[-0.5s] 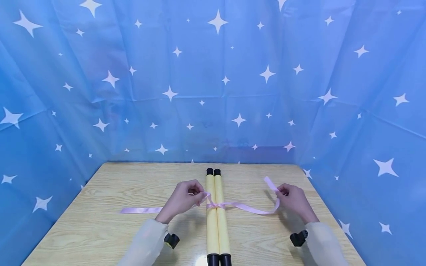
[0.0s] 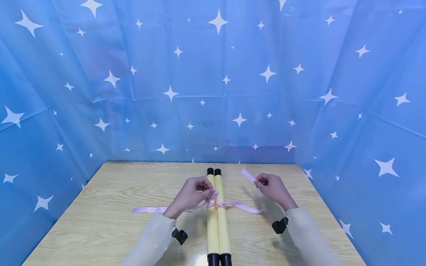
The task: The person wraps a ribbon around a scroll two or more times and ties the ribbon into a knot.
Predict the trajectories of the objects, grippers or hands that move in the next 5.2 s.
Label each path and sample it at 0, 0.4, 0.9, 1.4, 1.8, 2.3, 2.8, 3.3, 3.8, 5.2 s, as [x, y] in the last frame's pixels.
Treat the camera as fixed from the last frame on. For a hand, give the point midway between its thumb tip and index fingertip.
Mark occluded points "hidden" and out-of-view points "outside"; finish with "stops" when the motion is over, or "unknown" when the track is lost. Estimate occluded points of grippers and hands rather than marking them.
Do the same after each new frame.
left hand: [219, 192] [222, 192] [222, 192] [221, 192] [219, 192] [220, 190] [219, 188] [220, 189] [216, 185] [211, 187]
right hand: [260, 183] [240, 178] [221, 176] [213, 180] [213, 180] [220, 174] [222, 185] [221, 197] [222, 193] [226, 193]

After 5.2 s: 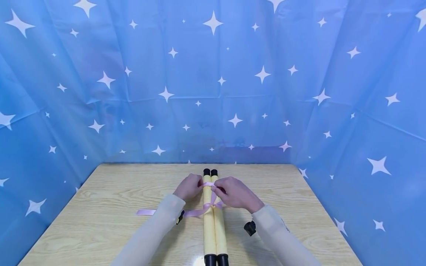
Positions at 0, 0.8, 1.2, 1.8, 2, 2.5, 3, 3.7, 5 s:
left hand: [207, 188] [196, 189] [178, 210] [175, 231] [176, 230] [184, 235] [205, 231] [225, 228] [221, 198]

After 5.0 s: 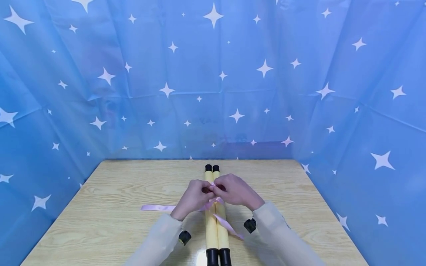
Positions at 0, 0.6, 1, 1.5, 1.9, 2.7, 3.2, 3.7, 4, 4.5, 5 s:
pink satin ribbon: [213, 202] [212, 201] [213, 201] [213, 200] [213, 201] [213, 202] [213, 202] [217, 204] [220, 207] [220, 210] [221, 204]
left hand: [222, 194] [220, 191] [217, 192] [213, 193] [211, 193] [205, 196] [205, 192] [221, 199] [226, 205] [224, 210] [224, 205]
right hand: [221, 192] [223, 194] [229, 221] [239, 222] [254, 217] [266, 227] [255, 209] [233, 191] [222, 190] [218, 194] [222, 192]

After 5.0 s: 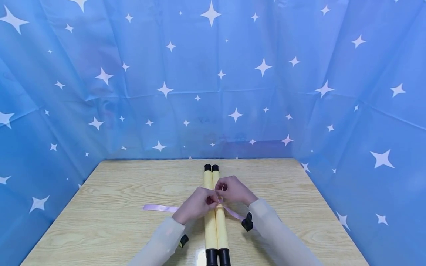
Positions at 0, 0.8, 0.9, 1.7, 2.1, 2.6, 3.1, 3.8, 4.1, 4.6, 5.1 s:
pink satin ribbon: [220, 204] [218, 199] [218, 200] [215, 196] [214, 196] [216, 196] [217, 196] [218, 198] [218, 199] stops
left hand: [223, 205] [221, 193] [221, 194] [218, 193] [213, 197] [207, 196] [201, 195] [196, 198] [194, 201] stops
right hand: [221, 192] [223, 195] [223, 196] [220, 195] [222, 193] [235, 190] [249, 189] [257, 196] [258, 198] stops

